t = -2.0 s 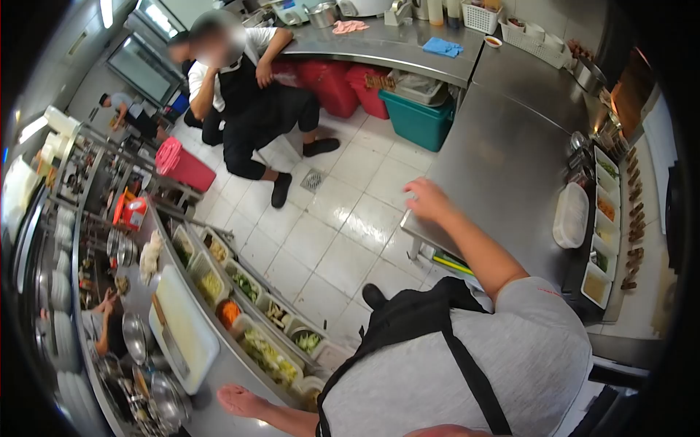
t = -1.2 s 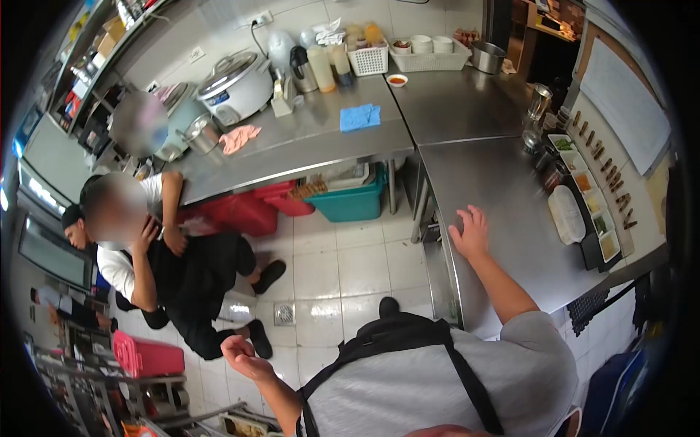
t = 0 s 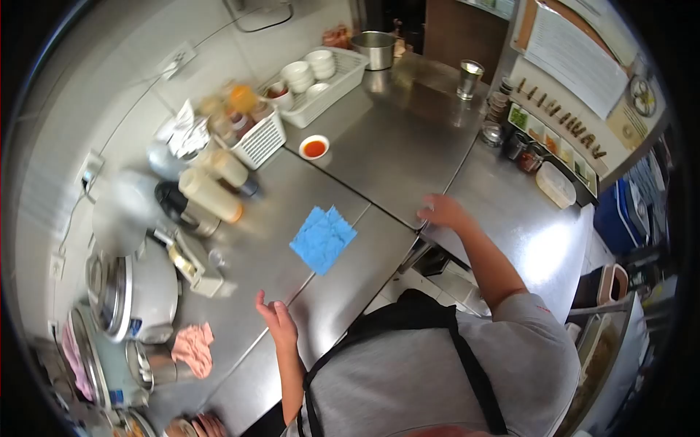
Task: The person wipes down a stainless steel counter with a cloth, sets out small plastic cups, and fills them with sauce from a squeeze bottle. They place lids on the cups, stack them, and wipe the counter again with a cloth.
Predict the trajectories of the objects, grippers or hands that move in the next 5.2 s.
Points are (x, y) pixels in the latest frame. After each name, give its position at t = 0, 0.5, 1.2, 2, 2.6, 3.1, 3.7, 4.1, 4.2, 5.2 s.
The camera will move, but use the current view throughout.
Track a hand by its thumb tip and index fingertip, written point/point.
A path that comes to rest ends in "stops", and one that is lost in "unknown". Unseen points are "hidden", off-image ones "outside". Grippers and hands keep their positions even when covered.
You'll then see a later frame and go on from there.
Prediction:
glass of water: (469, 80) (468, 78) (466, 85) (357, 117) (232, 212) (224, 220) stops
small white dish of red sauce: (314, 147) (314, 147) (314, 147) (314, 147) (314, 147) (314, 147) (311, 148) (331, 121) (336, 116) (347, 105)
left hand: (276, 301)/(263, 292) (306, 260)/(282, 256) (304, 256)/(284, 253) (247, 215)/(226, 218) (201, 209)/(206, 209) (212, 250)/(201, 242) (268, 263)/(251, 256) (271, 260)/(252, 253) stops
right hand: (420, 214)/(424, 198) (459, 78)/(473, 72) (462, 73)/(472, 57) (356, 116)/(337, 80) (228, 220)/(206, 192) (248, 234)/(235, 206) (303, 168)/(318, 133) (325, 131)/(338, 104) (330, 125)/(343, 99) (331, 264)/(310, 247)

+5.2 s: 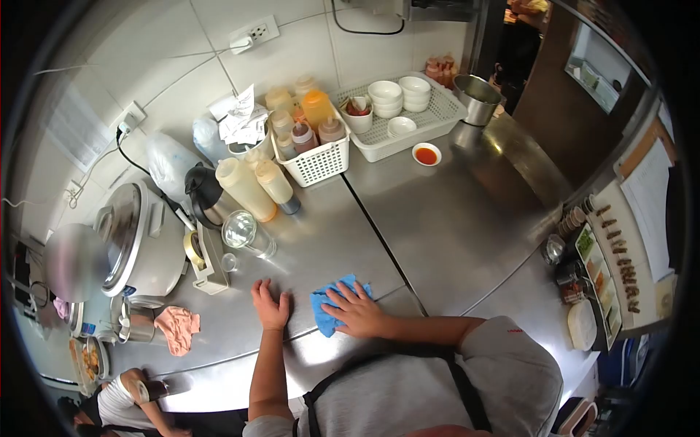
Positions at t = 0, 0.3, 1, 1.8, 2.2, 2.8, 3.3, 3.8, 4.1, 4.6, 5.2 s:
blue cloth: (337, 303) (340, 299) (300, 314) (289, 337) (317, 261) (271, 311) (409, 280) (500, 339) (560, 410) (581, 379) (582, 359)
pink cloth: (177, 329) (177, 329) (177, 329) (177, 329) (178, 324) (168, 365) (189, 353) (211, 351) stops
left hand: (285, 294)/(268, 281) (287, 300)/(272, 286) (247, 379)/(231, 371) (252, 375)/(235, 367) (181, 318)/(168, 316) (171, 364)/(157, 368) (208, 343)/(189, 348) (287, 335)/(257, 325) (359, 336)/(333, 319) (360, 335)/(339, 321) (364, 334)/(342, 322)
right hand: (339, 329)/(325, 306) (337, 324)/(326, 302) (301, 334)/(287, 329) (291, 353)/(279, 353) (314, 279)/(304, 270) (273, 330)/(259, 321) (404, 294)/(399, 281) (492, 350)/(496, 336) (560, 410)/(564, 406) (580, 382)/(579, 379) (579, 358)/(585, 353)

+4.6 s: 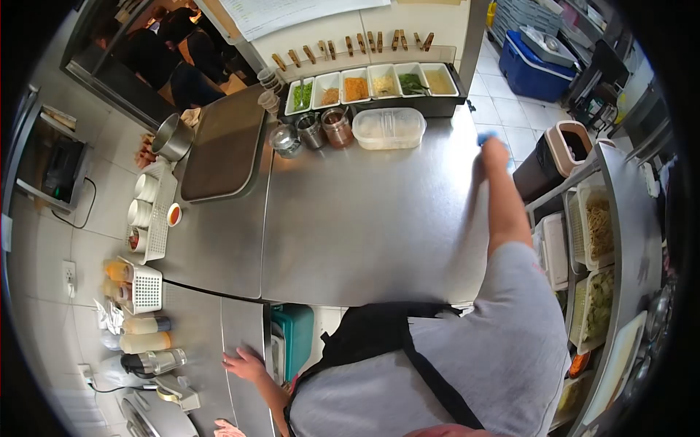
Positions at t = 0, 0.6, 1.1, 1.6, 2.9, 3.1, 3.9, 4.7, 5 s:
blue cloth: (487, 141) (449, 136) (352, 163) (340, 179) stops
right hand: (486, 145)/(484, 144) (442, 141)/(443, 129) (358, 178)/(351, 164) (309, 152)/(306, 149) (300, 84)/(303, 85) (291, 89)/(293, 90) (304, 78)/(306, 79) (302, 96)/(306, 91) (283, 95)/(287, 91)

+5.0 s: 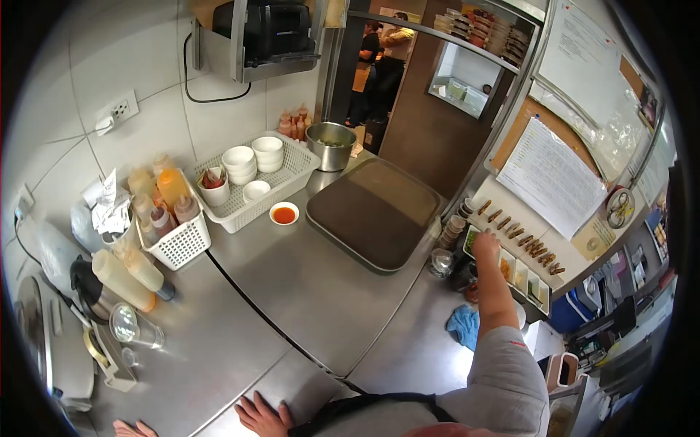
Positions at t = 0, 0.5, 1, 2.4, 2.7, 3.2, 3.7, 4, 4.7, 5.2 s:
left hand: (283, 403)/(253, 393) (282, 407)/(255, 393) outside/(306, 433) (252, 406)/(244, 398) (227, 395)/(212, 386) (234, 402)/(204, 398) (219, 394)/(201, 393) (236, 397)/(229, 395) (262, 410)/(247, 408) outside
right hand: (477, 237)/(478, 235) (340, 348)/(339, 327) (332, 347)/(334, 323) (424, 388)/(421, 381) (417, 397)/(414, 391) (414, 403)/(411, 399) (414, 396)/(411, 393) (416, 395)/(413, 392) (437, 358)/(432, 355) (419, 371)/(419, 369)

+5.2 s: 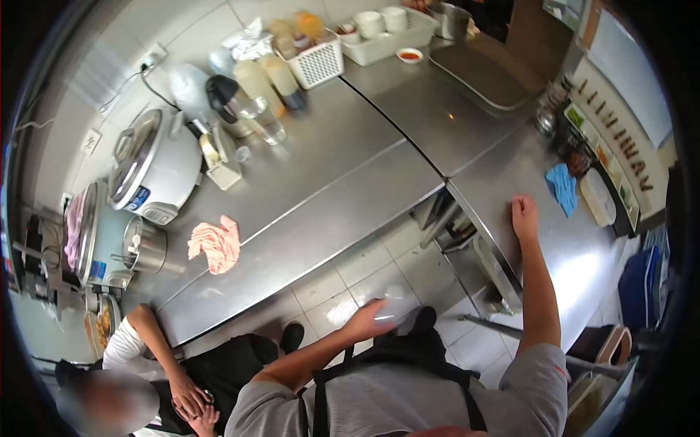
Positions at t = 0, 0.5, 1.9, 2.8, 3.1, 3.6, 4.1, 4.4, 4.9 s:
stack of clear plastic cups: (388, 309) (320, 223) (321, 186) (319, 184) (320, 182) (321, 186) (319, 185) (329, 185) (340, 177)
small clear plastic cup: hidden hidden (337, 166) (306, 146) stops
left hand: (392, 325)/(391, 302) (342, 232)/(325, 216) (340, 188)/(320, 180) (335, 183)/(321, 179) (335, 180)/(325, 179) (333, 189)/(325, 180) (334, 187)/(319, 177) (336, 197)/(325, 184) (345, 188)/(333, 179)
right hand: (515, 199)/(515, 199) (510, 204)/(509, 203) (346, 156)/(347, 157) (338, 173)/(335, 166) (341, 180)/(338, 176) (343, 167)/(346, 165) (359, 143)/(359, 139) (350, 190)/(345, 185) (355, 171)/(356, 171)

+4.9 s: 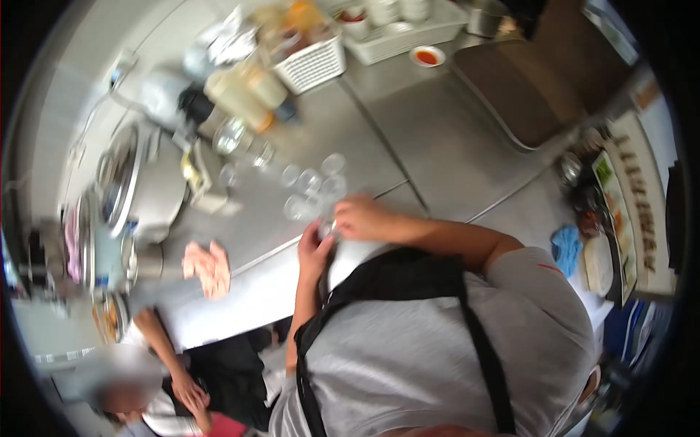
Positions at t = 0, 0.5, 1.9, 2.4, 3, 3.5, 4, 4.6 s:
stack of clear plastic cups: (327, 227) (323, 227) (322, 228) (311, 209) (305, 227) (297, 228) stops
squeeze bottle of yellowish sauce: (267, 18) (267, 18) (267, 18) (267, 18) (267, 18) (267, 18) (265, 17) outside
left hand: (332, 238)/(321, 221) (326, 232)/(317, 216) (322, 234)/(314, 219) (322, 218)/(306, 197) (314, 236)/(298, 219) (309, 232)/(287, 223) stops
right hand: (342, 228)/(343, 227) (419, 159)/(419, 150) (566, 189)/(572, 175) (359, 188)/(357, 175) (315, 217)/(318, 216) (272, 99)/(276, 89) (255, 18)/outside outside

